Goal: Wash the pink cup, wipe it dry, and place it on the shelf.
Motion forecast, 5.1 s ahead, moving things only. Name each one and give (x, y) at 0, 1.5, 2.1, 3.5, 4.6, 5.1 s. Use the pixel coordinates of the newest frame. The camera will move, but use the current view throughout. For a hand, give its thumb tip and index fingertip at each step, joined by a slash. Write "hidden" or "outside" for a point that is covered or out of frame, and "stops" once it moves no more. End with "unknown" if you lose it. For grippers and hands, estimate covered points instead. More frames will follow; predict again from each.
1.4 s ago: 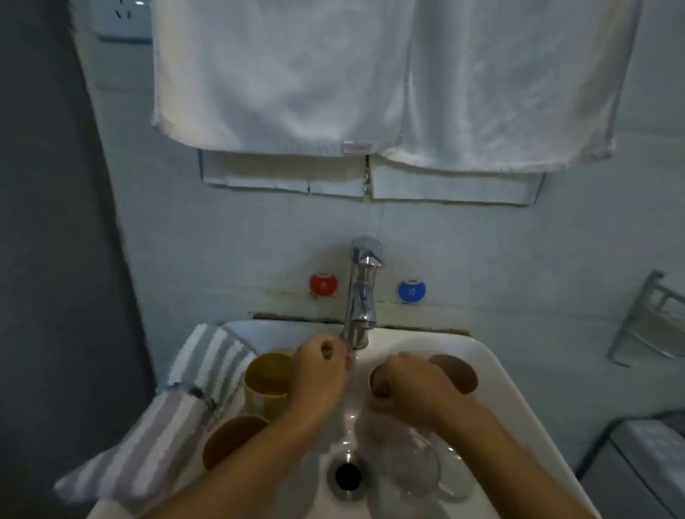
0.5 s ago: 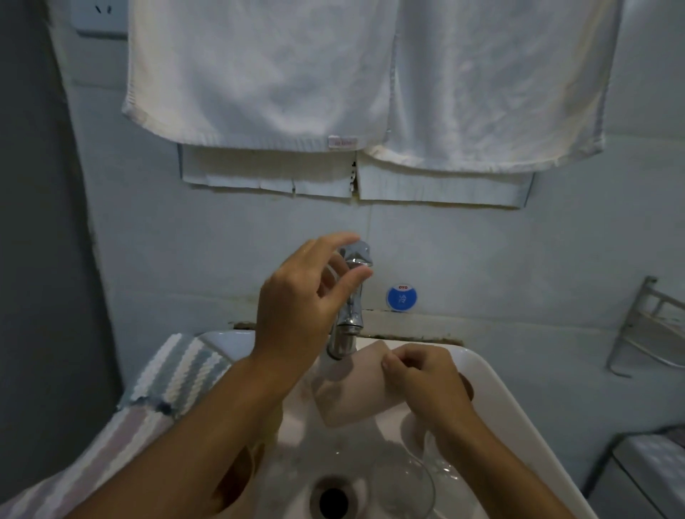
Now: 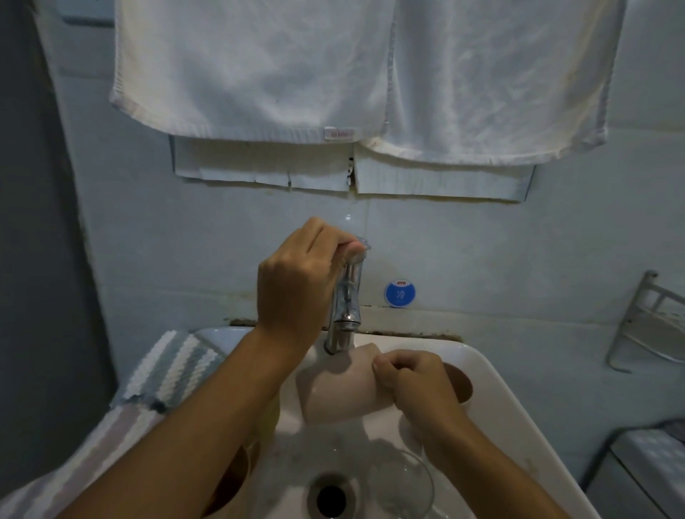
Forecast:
left hand: (363, 243)/(345, 242) (341, 356)/(316, 333) (351, 366)/(318, 335) (333, 362)/(326, 345) (332, 366)/(313, 343) (325, 367)/(312, 338)
right hand: (376, 358)/(367, 366) (366, 351)/(366, 354) (362, 351)/(359, 359) (368, 377)/(374, 362) (370, 360)/(361, 365) (369, 362)/(361, 366)

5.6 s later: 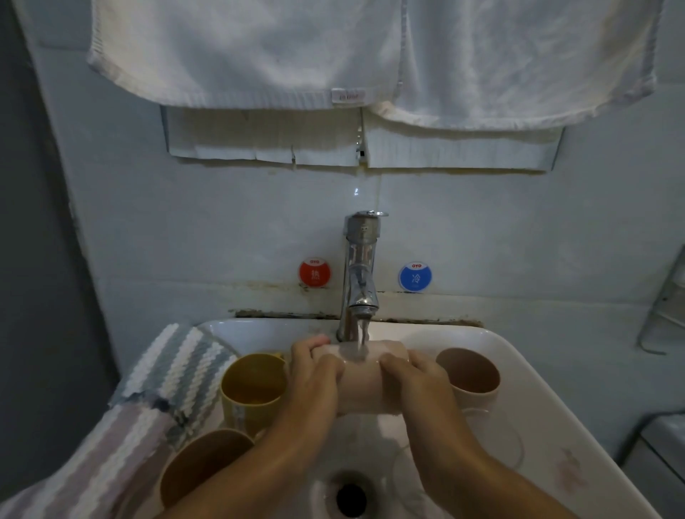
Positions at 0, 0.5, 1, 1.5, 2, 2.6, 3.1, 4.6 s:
left hand: (337, 355)/(328, 326) (353, 358)/(333, 327) (353, 363)/(335, 327) (348, 350)/(331, 332) (350, 351)/(334, 334) (335, 350)/(332, 346) (368, 367)/(335, 328) (342, 358)/(327, 349)
right hand: (379, 356)/(382, 363) (373, 355)/(381, 352) (373, 350)/(380, 351) (360, 357)/(376, 360) (356, 367)/(377, 370) (378, 358)/(384, 363) (390, 347)/(388, 356) (381, 347)/(374, 365)

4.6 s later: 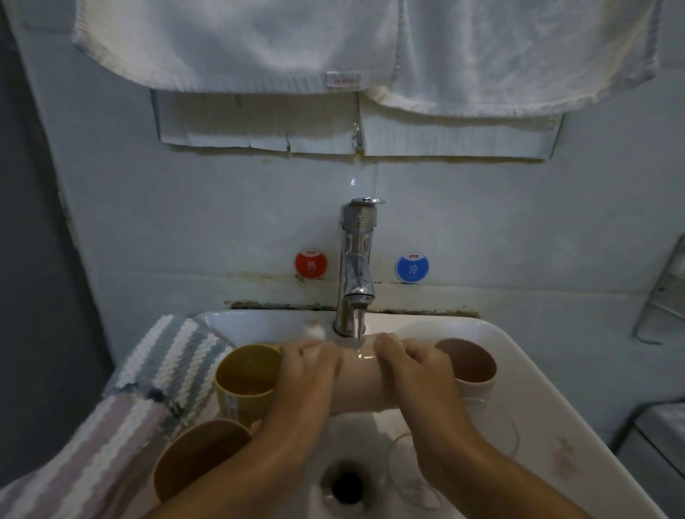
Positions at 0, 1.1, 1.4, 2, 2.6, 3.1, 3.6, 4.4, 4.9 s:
left hand: (338, 348)/(324, 339) (361, 345)/(345, 324) (334, 337)/(334, 317) (355, 351)/(326, 326) (346, 349)/(331, 318) (337, 351)/(335, 332) (347, 354)/(326, 331) (351, 350)/(333, 342) (336, 349)/(327, 335)
right hand: (377, 337)/(370, 355) (388, 343)/(398, 353) (390, 346)/(402, 352) (384, 339)/(387, 346) (384, 345)/(393, 351) (366, 351)/(381, 347) (383, 343)/(386, 357) (382, 342)/(384, 344) (368, 343)/(378, 346)

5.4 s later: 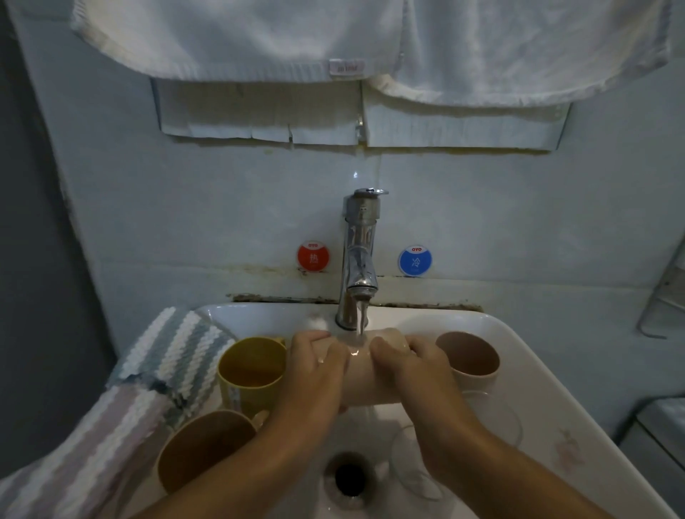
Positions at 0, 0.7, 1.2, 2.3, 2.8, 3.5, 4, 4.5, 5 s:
left hand: (340, 339)/(331, 323) (339, 337)/(339, 322) (333, 336)/(331, 319) (347, 345)/(347, 337) (337, 342)/(334, 320) (363, 341)/(338, 310) (359, 344)/(345, 314) (333, 335)/(342, 318) (329, 335)/(337, 324)
right hand: (373, 340)/(380, 339) (388, 332)/(393, 344) (388, 336)/(378, 349) (396, 330)/(398, 344) (376, 337)/(381, 343) (393, 333)/(395, 339) (396, 336)/(407, 346) (379, 338)/(387, 348) (357, 345)/(368, 347)

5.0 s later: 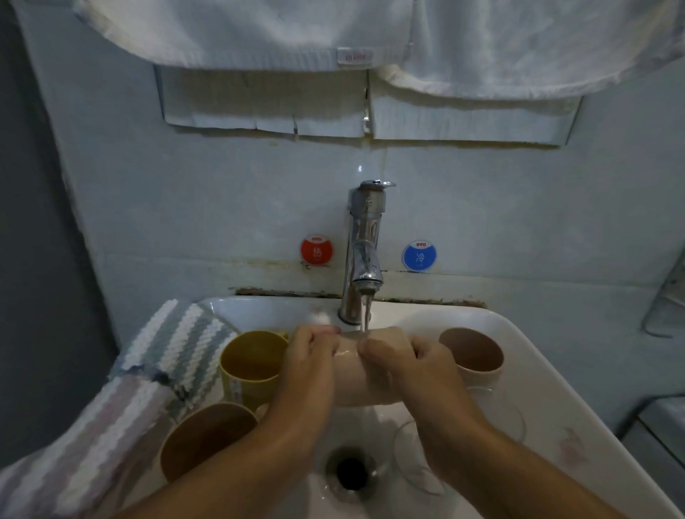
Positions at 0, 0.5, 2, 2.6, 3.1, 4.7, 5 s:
pink cup: (365, 368) (359, 371) (367, 358) (369, 361) (366, 361) (369, 353) (368, 352)
left hand: (332, 329)/(341, 317) (316, 324)/(333, 313) (342, 323)/(339, 315) (345, 328)/(336, 326) (339, 330)/(329, 327) (332, 330)/(335, 326) (326, 325)/(329, 300)
right hand: (361, 339)/(371, 341) (366, 340)/(359, 347) (395, 324)/(394, 335) (390, 326)/(386, 330) (376, 336)/(380, 325) (394, 323)/(391, 336) (394, 339)/(390, 355)

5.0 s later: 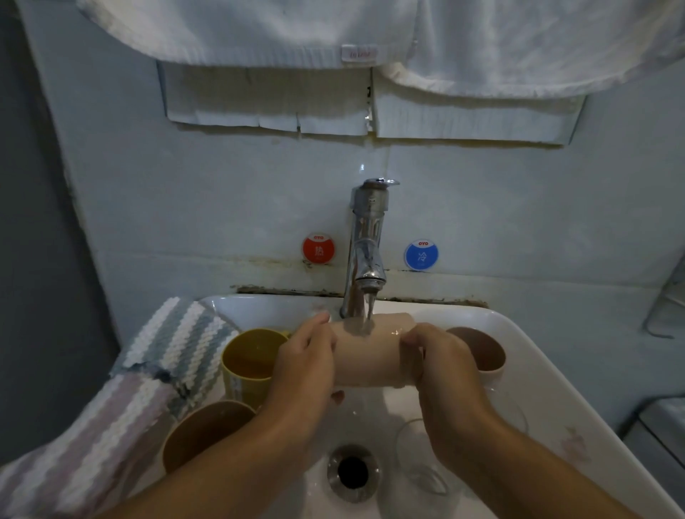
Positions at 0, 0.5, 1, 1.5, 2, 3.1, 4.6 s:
pink cup: (370, 351) (369, 353) (372, 356) (370, 354) (370, 362) (361, 372) (369, 376)
left hand: (328, 323)/(331, 299) (324, 321)/(327, 309) (341, 326)/(332, 323) (336, 318)/(338, 312) (348, 331)/(336, 311) (372, 313)/(364, 303) (350, 303)/(352, 314)
right hand: (397, 338)/(392, 354) (390, 334)/(387, 344) (393, 328)/(389, 339) (391, 323)/(384, 331) (391, 337)/(390, 324) (332, 398)/(357, 337) (368, 365)/(368, 334)

